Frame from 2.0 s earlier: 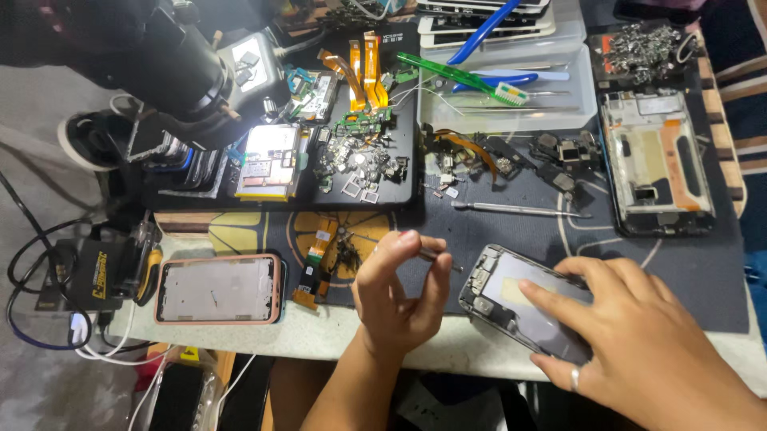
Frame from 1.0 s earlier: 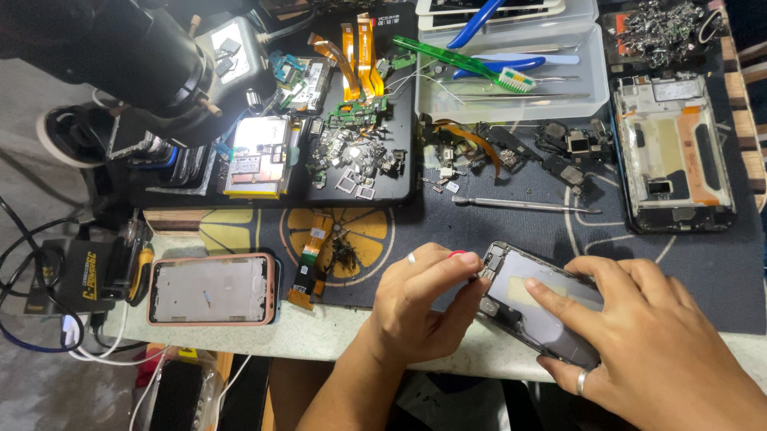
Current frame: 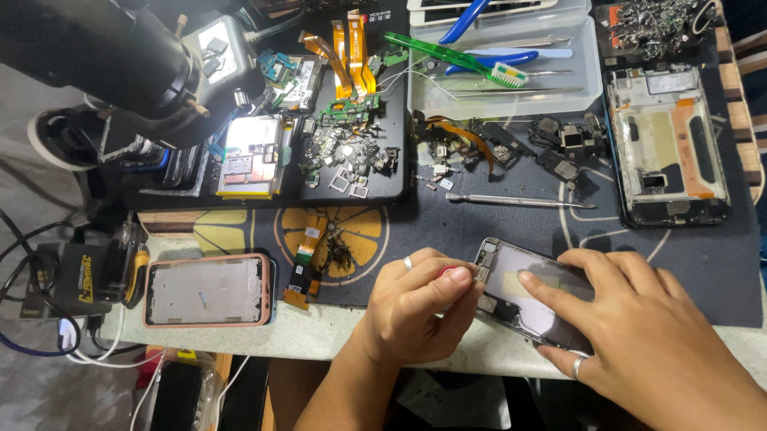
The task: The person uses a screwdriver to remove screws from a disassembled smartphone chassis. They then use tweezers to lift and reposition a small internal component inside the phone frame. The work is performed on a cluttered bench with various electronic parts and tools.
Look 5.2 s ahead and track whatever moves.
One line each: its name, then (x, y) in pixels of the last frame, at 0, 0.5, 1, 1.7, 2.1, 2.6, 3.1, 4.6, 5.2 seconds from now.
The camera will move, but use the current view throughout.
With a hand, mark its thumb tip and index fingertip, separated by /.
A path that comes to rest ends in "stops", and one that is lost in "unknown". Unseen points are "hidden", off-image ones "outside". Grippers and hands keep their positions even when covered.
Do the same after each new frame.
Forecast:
left hand: (478, 282)/(462, 267) (470, 277)/(448, 271) (476, 281)/(465, 271) (475, 287)/(487, 264) (487, 291)/(495, 271) (480, 275)/(456, 264) (490, 288)/(477, 267) (489, 294)/(499, 277) (502, 304)/(495, 283)

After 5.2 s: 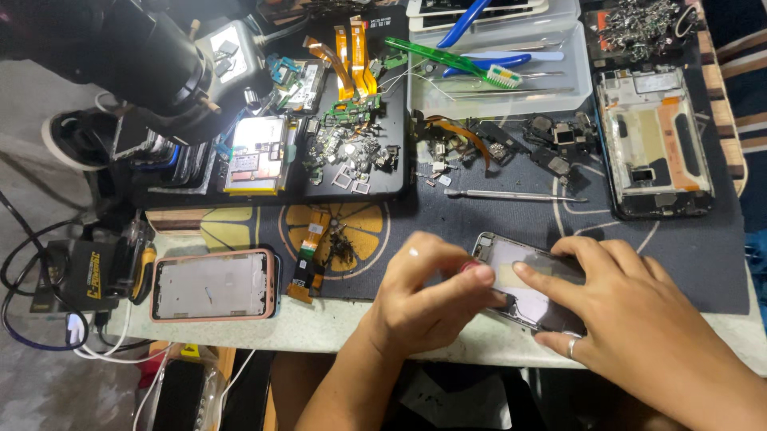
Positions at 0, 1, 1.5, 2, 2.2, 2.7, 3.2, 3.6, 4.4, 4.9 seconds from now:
precision screwdriver with red cap: (471, 269) (473, 271) (454, 270) (453, 256) (449, 252) (468, 260) (425, 254) (447, 270) (455, 266) (463, 278)
open smartphone chassis with pale inner plate: (537, 285) (536, 289) (535, 288) (538, 307) (538, 307) (538, 307) (530, 296) (536, 290) stops
left hand: (503, 290)/(498, 266) (493, 299)/(488, 275) (470, 270)/(446, 260) (464, 266)/(408, 225) (461, 262)/(403, 223) (480, 274)/(434, 233) (438, 257)/(392, 238) (464, 268)/(432, 256) (475, 263)/(450, 261) (482, 279)/(460, 270)
right hand: (543, 339)/(522, 266) (539, 347)/(516, 271) (539, 345)/(517, 271) (522, 307)/(521, 272) (527, 305)/(524, 287) (525, 296)/(514, 273) (526, 347)/(511, 265) (530, 342)/(527, 267) stops

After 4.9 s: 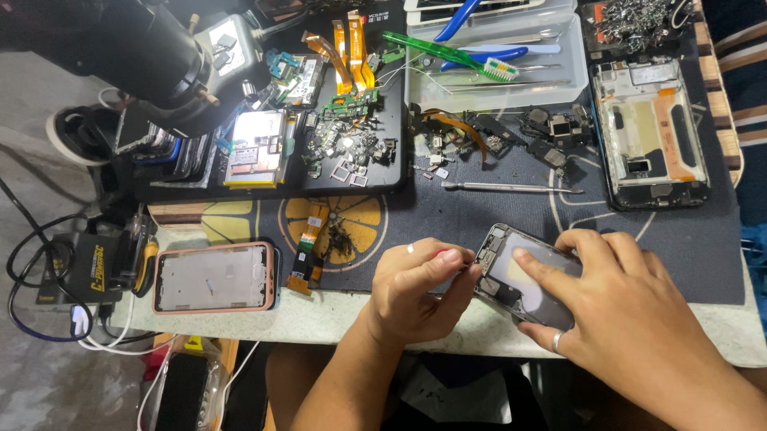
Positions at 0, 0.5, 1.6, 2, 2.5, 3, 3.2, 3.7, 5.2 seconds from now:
precision screwdriver with red cap: (459, 260) (463, 260) (476, 277) (480, 271) (476, 269) (471, 255) (459, 258) (462, 252) (462, 259)
left hand: (478, 263)/(456, 248) (479, 265)/(458, 250) (505, 292)/(503, 275) (483, 285)/(502, 276) (485, 284)/(492, 271) (482, 269)/(478, 252) (477, 261)/(452, 249) (479, 262)/(463, 246) (484, 268)/(430, 240)
right hand: (531, 330)/(525, 256) (530, 331)/(524, 256) (532, 327)/(519, 252) (529, 322)/(515, 251) (528, 317)/(513, 250) (525, 317)/(511, 250) (525, 317)/(510, 251) (526, 318)/(511, 251) (513, 291)/(521, 274)

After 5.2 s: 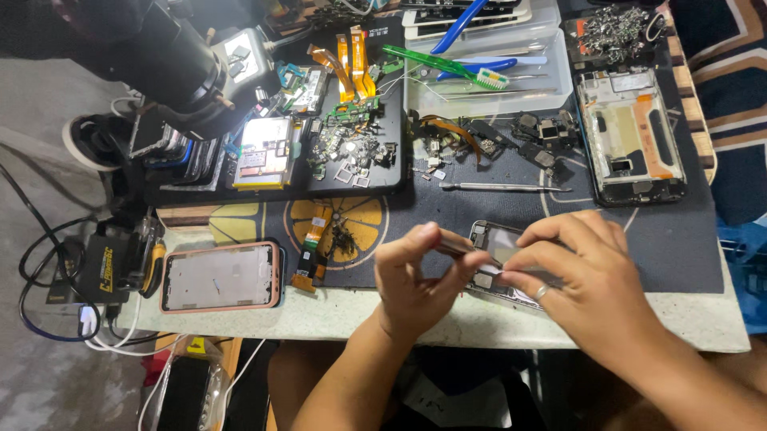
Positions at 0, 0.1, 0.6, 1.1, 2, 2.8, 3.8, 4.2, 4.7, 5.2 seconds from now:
precision screwdriver with red cap: (459, 250) (459, 251) (412, 232) (426, 234) (464, 240) (469, 255) (488, 251) (485, 246) (483, 248) (477, 248)
open smartphone chassis with pale inner plate: (524, 267) (524, 267) (525, 276) (522, 274) (525, 269) (522, 266) (509, 256) stops
left hand: (480, 260)/(430, 231) (482, 259)/(433, 232) (428, 233)/(379, 223) (427, 235)/(376, 209) (491, 254)/(457, 222) (495, 270)/(485, 244) (484, 268)/(503, 251) (479, 270)/(494, 251) stops
right hand: (507, 282)/(514, 265) (503, 281)/(514, 266) (543, 334)/(523, 251) (537, 331)/(521, 266) (542, 324)/(517, 260) (542, 318)/(512, 254) (520, 307)/(498, 248) (517, 308)/(502, 252) (516, 310)/(496, 246) (513, 312)/(496, 246)

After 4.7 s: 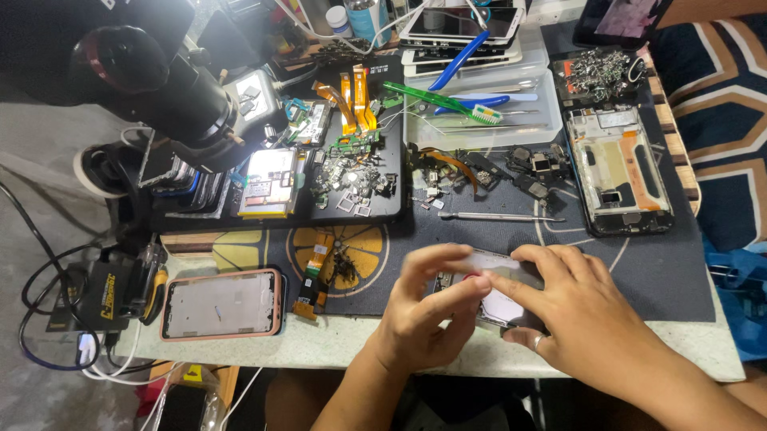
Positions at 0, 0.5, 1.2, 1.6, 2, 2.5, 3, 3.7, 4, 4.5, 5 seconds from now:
precision screwdriver with red cap: (472, 278) (467, 278) (470, 280) (473, 286) (472, 277) (452, 278) (441, 271) (418, 267) (412, 274) (420, 285) (412, 279)
left hand: (467, 301)/(480, 283) (467, 301)/(479, 282) (464, 303)/(479, 285) (484, 301)/(482, 282) (476, 295)/(478, 270) (459, 282)/(419, 255) (454, 277)/(402, 252) (432, 264)/(387, 246) (429, 270)/(388, 255) (438, 280)/(398, 268) (430, 276)/(397, 269)
right hand: (508, 339)/(487, 274) (504, 340)/(486, 274) (525, 306)/(544, 304) (511, 309)/(518, 292) (507, 314)/(510, 293) (506, 313)/(506, 294) (502, 307)/(501, 292) (498, 346)/(498, 288) (497, 336)/(489, 287) (505, 333)/(491, 291) (515, 331)/(491, 297)

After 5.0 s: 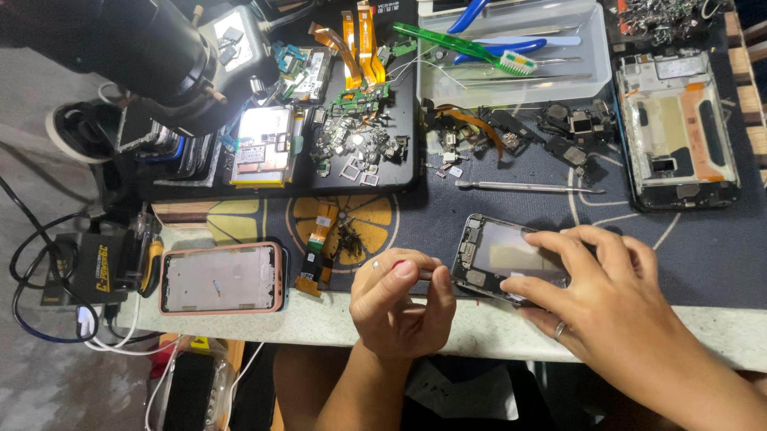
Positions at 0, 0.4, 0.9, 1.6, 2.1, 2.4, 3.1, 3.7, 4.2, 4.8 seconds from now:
precision screwdriver with red cap: (421, 273) (442, 285) (423, 275) (435, 276) (448, 287) (443, 290) (449, 292) (447, 289) (440, 289) (437, 283)
left hand: (441, 267)/(402, 266) (462, 276)/(432, 275) (442, 266)/(409, 268) (453, 265)/(429, 265) (446, 288)/(439, 288) (458, 283)/(439, 283) (461, 288)/(431, 292) (475, 276)/(435, 280) (466, 283)/(430, 286) (452, 281)/(417, 282)

